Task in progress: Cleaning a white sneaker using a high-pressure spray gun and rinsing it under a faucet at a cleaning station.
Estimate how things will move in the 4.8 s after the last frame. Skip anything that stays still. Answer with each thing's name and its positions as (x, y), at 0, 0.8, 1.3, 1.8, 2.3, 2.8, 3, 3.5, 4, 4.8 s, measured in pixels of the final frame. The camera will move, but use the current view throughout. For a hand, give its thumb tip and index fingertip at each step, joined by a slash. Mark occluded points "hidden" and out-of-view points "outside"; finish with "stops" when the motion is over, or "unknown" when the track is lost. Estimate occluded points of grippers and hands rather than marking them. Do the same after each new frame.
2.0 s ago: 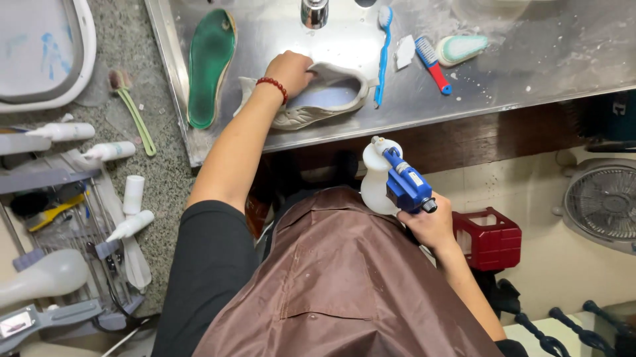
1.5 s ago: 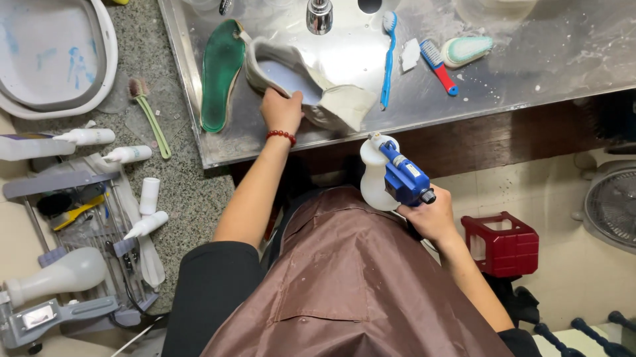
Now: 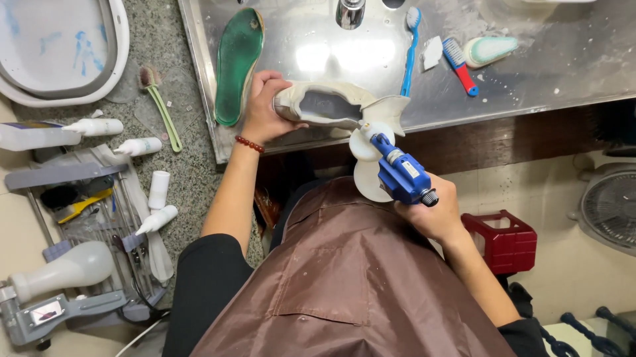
white sneaker: (336, 105) (334, 101) (334, 100) (335, 99) (336, 100) (337, 100) (336, 100) (333, 99) (332, 98) (310, 93)
blue spray gun with white bottle: (392, 169) (382, 188) (381, 190) (386, 184) (388, 185) (385, 185) (388, 181) (401, 176) (406, 176) (425, 171)
left hand: (307, 125)/(289, 84) (294, 110)/(291, 82) (295, 110)/(291, 81) (295, 109)/(289, 80) (298, 110)/(289, 80) (300, 114)/(291, 81) (303, 115)/(291, 81) (304, 114)/(292, 81) (304, 114)/(292, 81) (292, 105)/(264, 78)
right hand: (400, 203)/(396, 180) (397, 220)/(404, 203) (396, 219)/(400, 201) (397, 217)/(403, 202) (400, 217)/(402, 200) (398, 218)/(402, 204) (400, 214)/(401, 195) (408, 212)/(404, 191) (412, 211)/(409, 192) (422, 207)/(427, 189)

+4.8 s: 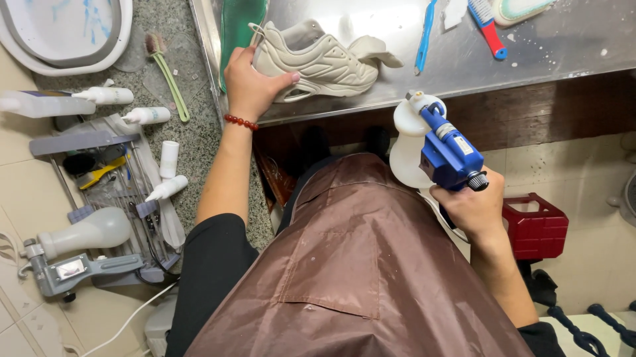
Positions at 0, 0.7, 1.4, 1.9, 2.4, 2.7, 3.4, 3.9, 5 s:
white sneaker: (316, 63) (294, 57) (304, 61) (305, 60) (303, 57) (303, 58) stops
blue spray gun with white bottle: (439, 147) (441, 146) (411, 128) (402, 123) (406, 127) (403, 131) (408, 125) (408, 128) (407, 123)
left hand: (297, 77)/(267, 49) (282, 71)/(236, 41) (294, 84)/(262, 37) (294, 85)/(263, 37) (293, 81)/(262, 33) (292, 81)/(262, 33) (290, 84)/(265, 36) (290, 84)/(265, 37) (294, 87)/(269, 40)
right hand: (434, 186)/(441, 166) (435, 185)/(442, 166) (410, 173)/(418, 154) (404, 166)/(409, 144) (410, 169)/(415, 148) (413, 176)/(414, 154) (414, 170)/(423, 151) stops

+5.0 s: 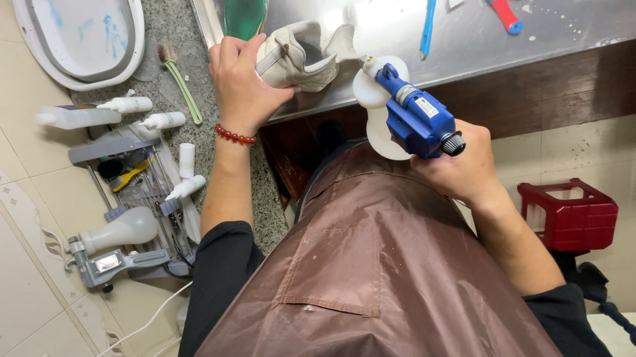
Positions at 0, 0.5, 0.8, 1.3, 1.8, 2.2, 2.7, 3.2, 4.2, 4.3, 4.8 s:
white sneaker: (301, 58) (274, 57) (271, 72) (261, 66) (255, 66) (255, 65) (253, 66) (252, 67) (284, 82) (292, 82) (345, 45)
blue spray gun with white bottle: (406, 111) (448, 127) (460, 138) (428, 154) (418, 145) (418, 144) (419, 142) (419, 140) (461, 128) (464, 128) (477, 118)
left hand: (292, 84)/(263, 40) (299, 118)/(266, 90) (297, 132)/(274, 107) (277, 100)/(284, 89) (273, 96)/(280, 85) (279, 95)/(280, 84) (285, 96)/(278, 83) (287, 98)/(278, 83) (269, 97)/(247, 84) (274, 95)/(257, 83) (327, 65)/(302, 49)
right hand: (416, 156)/(423, 135) (445, 167)/(450, 153) (452, 175)/(457, 161) (434, 192)/(440, 174) (427, 184)/(440, 169) (425, 184)/(435, 170) (425, 182)/(433, 167) (424, 181)/(426, 162) (457, 169)/(466, 150) (460, 170)/(468, 155) (474, 165)/(477, 154)

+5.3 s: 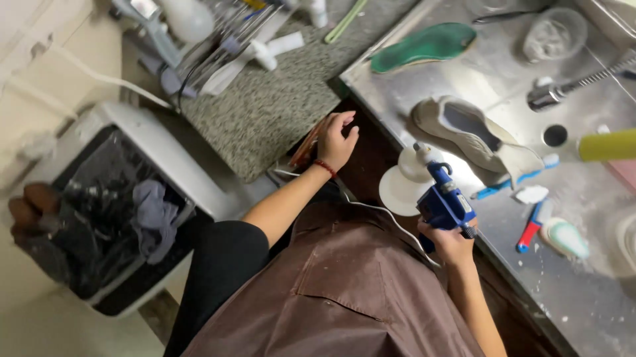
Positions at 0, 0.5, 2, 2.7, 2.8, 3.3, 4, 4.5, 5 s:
white sneaker: (469, 135) (469, 135) (492, 153) (501, 122) (496, 123) (487, 129) (487, 128) (491, 119) (483, 117)
blue spray gun with white bottle: (433, 192) (260, 125) (222, 128) stops
left hand: (356, 128)/(353, 113) (230, 197)/(226, 189) (478, 127)/(484, 125) (497, 116)/(483, 119) (493, 116)/(479, 118) (479, 130)/(480, 104) (485, 133)/(482, 112) (488, 132)/(482, 108) (488, 130)/(476, 105)
right hand: (422, 223)/(426, 210) (260, 155)/(264, 144) (588, 124)/(618, 121) (496, 137)/(541, 128) (501, 140)/(514, 140) (515, 143)/(513, 145) (457, 128)/(467, 118) (467, 123)/(473, 113) (469, 114)/(472, 114)

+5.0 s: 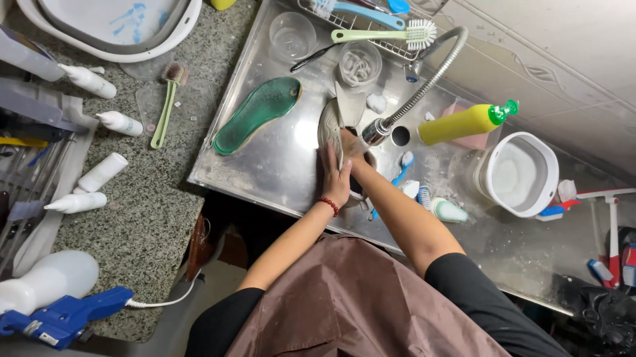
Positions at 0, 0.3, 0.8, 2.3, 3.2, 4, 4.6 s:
white sneaker: (341, 145) (350, 152) (346, 155) (348, 132) (377, 127) (385, 169) (405, 183)
left hand: (350, 161)/(330, 141) (342, 161)/(338, 144) (335, 152)/(335, 149) (336, 133)/(336, 127) (361, 160)/(354, 136) (352, 157)/(360, 156) (385, 166)/(375, 160)
right hand: (329, 144)/(331, 142) (353, 153)/(336, 151) (352, 148)/(355, 141) (347, 162)/(338, 159) (379, 162)/(377, 164) (421, 159)/(447, 162) (440, 178)/(453, 173)

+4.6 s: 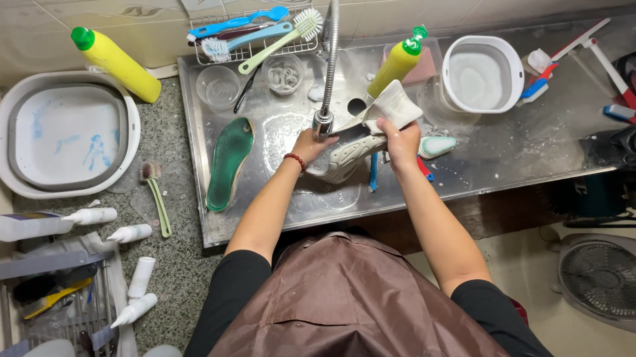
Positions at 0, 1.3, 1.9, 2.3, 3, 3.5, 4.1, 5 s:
white sneaker: (360, 143) (367, 137) (398, 140) (407, 145) (360, 150) (343, 156) (301, 183) (299, 185)
left hand: (337, 139)/(328, 140) (323, 141)/(317, 137) (325, 132)/(327, 135) (310, 115)/(326, 106) (315, 151)/(317, 148) (323, 144)/(314, 154) (289, 165)/(276, 175) (285, 172)/(276, 182)
right hand: (380, 121)/(390, 109) (368, 150)/(402, 134) (408, 145)/(435, 140) (442, 146)/(453, 140) (394, 128)/(399, 119) (371, 123)/(368, 120) (315, 139)/(317, 144) (328, 132)/(323, 136)

